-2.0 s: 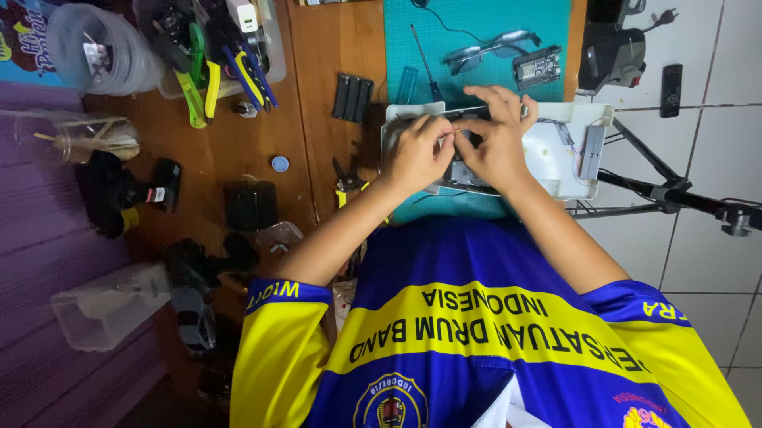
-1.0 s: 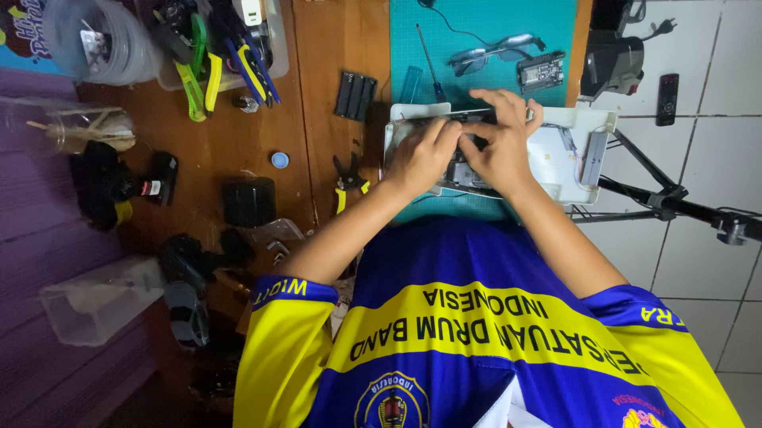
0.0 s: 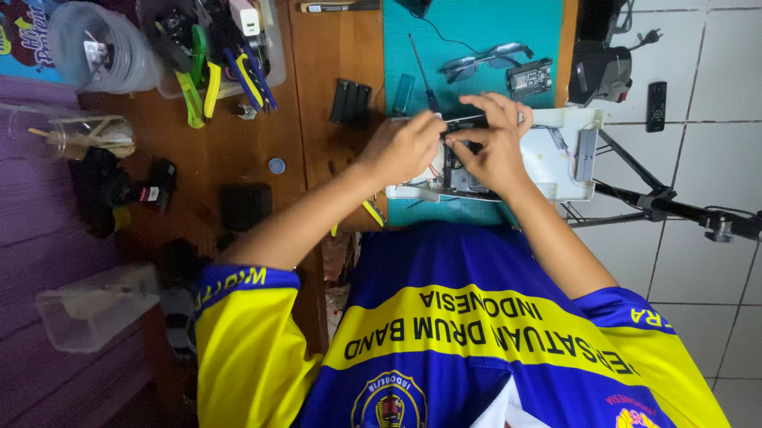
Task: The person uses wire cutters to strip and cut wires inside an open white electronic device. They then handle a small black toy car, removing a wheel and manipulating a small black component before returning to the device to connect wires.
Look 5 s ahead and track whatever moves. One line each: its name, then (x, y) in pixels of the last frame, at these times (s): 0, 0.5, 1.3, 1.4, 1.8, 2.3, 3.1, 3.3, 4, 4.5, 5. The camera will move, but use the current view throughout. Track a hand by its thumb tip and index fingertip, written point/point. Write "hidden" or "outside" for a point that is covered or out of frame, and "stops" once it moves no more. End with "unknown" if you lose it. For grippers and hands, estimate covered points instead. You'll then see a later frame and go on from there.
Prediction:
left hand: (438, 140)/(437, 134) (450, 133)/(440, 143) (444, 150)/(447, 142) (447, 143)/(438, 138) (443, 131)/(446, 145) (450, 135)/(450, 143) (445, 134)/(445, 146) (448, 134)/(448, 145) (446, 147)/(438, 142) (445, 138)/(446, 151) (455, 132)/(451, 141)

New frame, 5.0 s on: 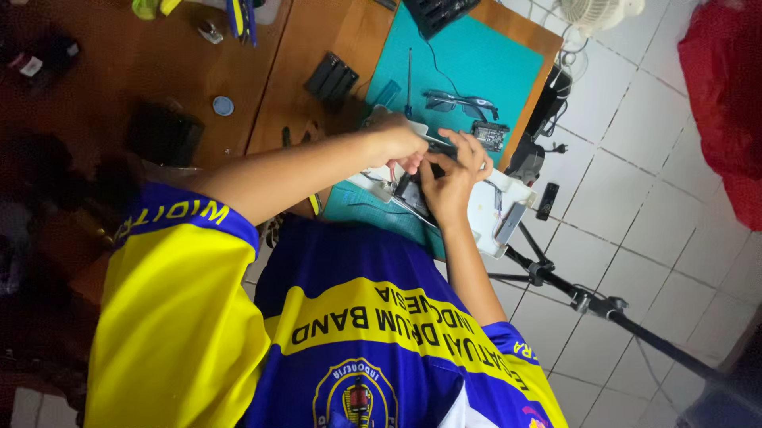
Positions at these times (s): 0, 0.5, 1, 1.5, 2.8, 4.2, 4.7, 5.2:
left hand: (424, 151)/(418, 158) (422, 157)/(422, 153) (421, 153)/(411, 149) (424, 153)/(420, 162) (421, 162)/(427, 156) (417, 164)/(425, 157) (397, 177)/(389, 173) (333, 207)/(334, 201)
right hand: (421, 164)/(425, 160) (420, 169)/(424, 160) (421, 167)/(425, 158) (424, 164)/(429, 156) (426, 169)/(433, 161) (424, 170)/(432, 161) (441, 172)/(449, 155) (394, 238)/(395, 217)

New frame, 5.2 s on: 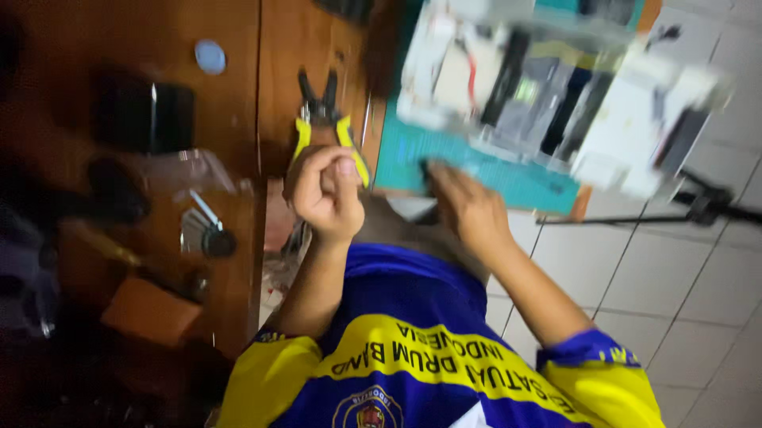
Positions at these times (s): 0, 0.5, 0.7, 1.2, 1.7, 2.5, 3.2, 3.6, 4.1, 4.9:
short thin black wire: hidden hidden (442, 307) (444, 324) (435, 311) (448, 302) (453, 304) (441, 296) (431, 289) (425, 295)
left hand: (346, 158)/(345, 150) (376, 270)/(376, 262) (422, 304)/(420, 295) (436, 317)/(431, 313) (438, 310)/(435, 307) (446, 310)/(446, 305) (449, 314)/(451, 308) (440, 290)/(441, 290) (422, 282)/(425, 285) (401, 267)/(409, 268)
right hand: (440, 194)/(433, 164) (433, 248)/(436, 248) (443, 297)/(445, 296) (443, 312)/(440, 315) (444, 318)/(450, 308) (455, 310)/(460, 302) (458, 310)/(462, 309) (453, 293)/(457, 293) (464, 279)/(463, 275) (431, 293)/(428, 284)

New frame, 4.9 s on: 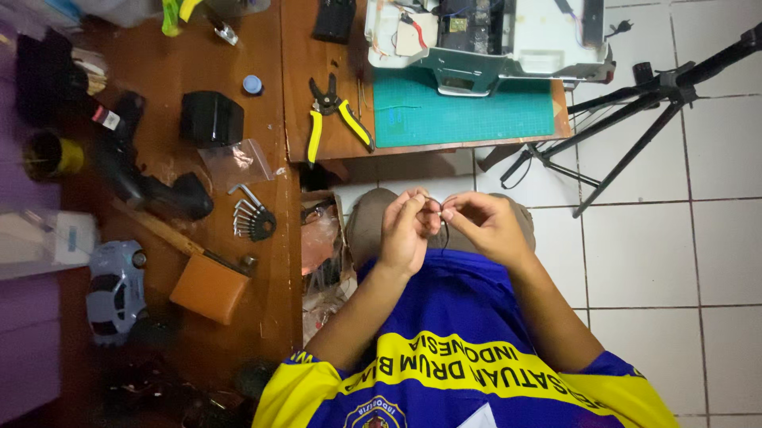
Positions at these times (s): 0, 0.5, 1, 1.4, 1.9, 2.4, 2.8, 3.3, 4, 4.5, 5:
blue-grey toy car: (116, 291) (116, 291) (116, 291) (116, 291) (116, 291) (116, 291) (116, 291) (125, 294) outside (483, 191) (481, 230)
short thin black wire: (445, 226) (437, 221) (441, 217) (438, 205) (428, 173) (416, 150) (406, 132) (395, 110) stops
black battery cover: hidden hidden hidden hidden hidden hidden hidden hidden hidden (493, 192) (487, 231)
left hand: (418, 197)/(426, 198) (416, 205)/(423, 207) (416, 206)/(421, 207) (404, 198)/(413, 192) (342, 158)/(335, 152) (347, 174)/(341, 173) (190, 298)/(177, 292) (149, 331)/(97, 324) outside (456, 197)/(481, 192) (451, 218)/(488, 229)
right hand: (447, 214)/(444, 207) (446, 231)/(449, 220) (452, 227)/(454, 216) (444, 211)/(449, 207) (432, 183)/(430, 170) (392, 188)/(377, 187) (407, 162)/(387, 151) (511, 199)/(514, 176) (506, 211)/(511, 181) (531, 231)/(539, 204) (515, 232)/(501, 210)

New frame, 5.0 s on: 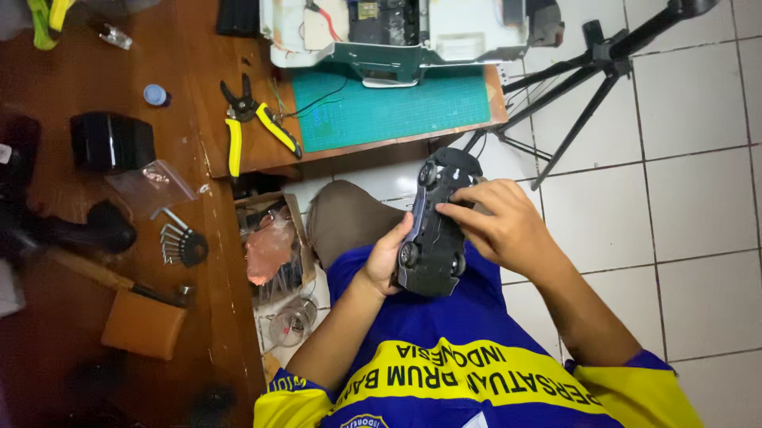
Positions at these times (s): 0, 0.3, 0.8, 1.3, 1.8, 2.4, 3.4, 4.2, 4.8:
blue-grey toy car: (438, 222) (437, 220) (428, 212) (422, 213) (421, 216) (423, 221) (413, 250) (428, 291) (431, 283)
black battery cover: (445, 222) (440, 220) (438, 217) (463, 210) (468, 226) hidden hidden hidden hidden
small black battery pack: hidden hidden hidden (426, 215) (423, 220) (435, 228) (419, 245) hidden hidden
left hand: (406, 213)/(446, 220) (404, 214)/(451, 223) (405, 229)/(433, 214) (393, 222)/(429, 206) (390, 227)/(429, 208) (397, 232)/(426, 218) (387, 262)/(394, 231) (410, 286)/(411, 280) (416, 280)/(416, 278)
right hand: (464, 228)/(443, 209) (472, 220)/(468, 205) (441, 241)/(447, 205) (457, 224)/(478, 205) (466, 216)/(463, 228) (431, 231)/(435, 220) (427, 263)/(426, 253) (428, 281)/(423, 276) (427, 277)/(424, 274)

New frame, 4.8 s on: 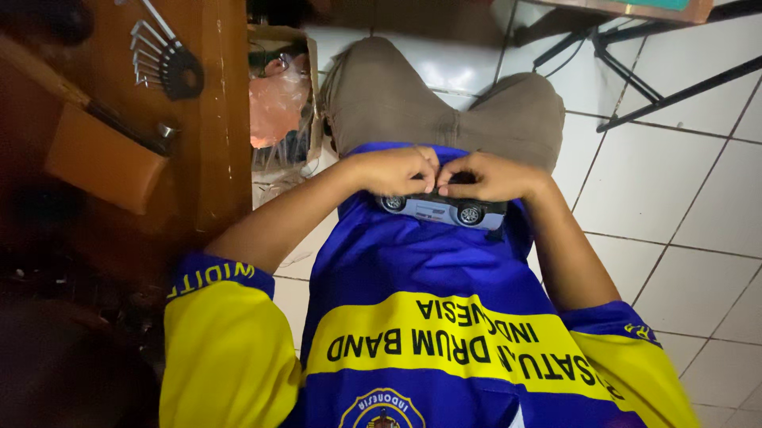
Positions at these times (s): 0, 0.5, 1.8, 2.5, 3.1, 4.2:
blue-grey toy car: (442, 202) (446, 203) (443, 161) (413, 153) (416, 154) (422, 152)
black battery cover: hidden hidden hidden hidden (509, 153) (436, 157)
small black battery pack: hidden hidden (523, 151) outside outside outside
left hand: (427, 193)/(426, 191) (426, 192)/(425, 190) (410, 173)/(412, 129) (361, 158)/(383, 124) (360, 124)/(430, 119) (373, 126)/(431, 119)
right hand: (446, 196)/(440, 191) (453, 195)/(448, 189) (540, 155)/(538, 151) (515, 3)/outside (525, 138)/(502, 137) (440, 152)/(448, 135)

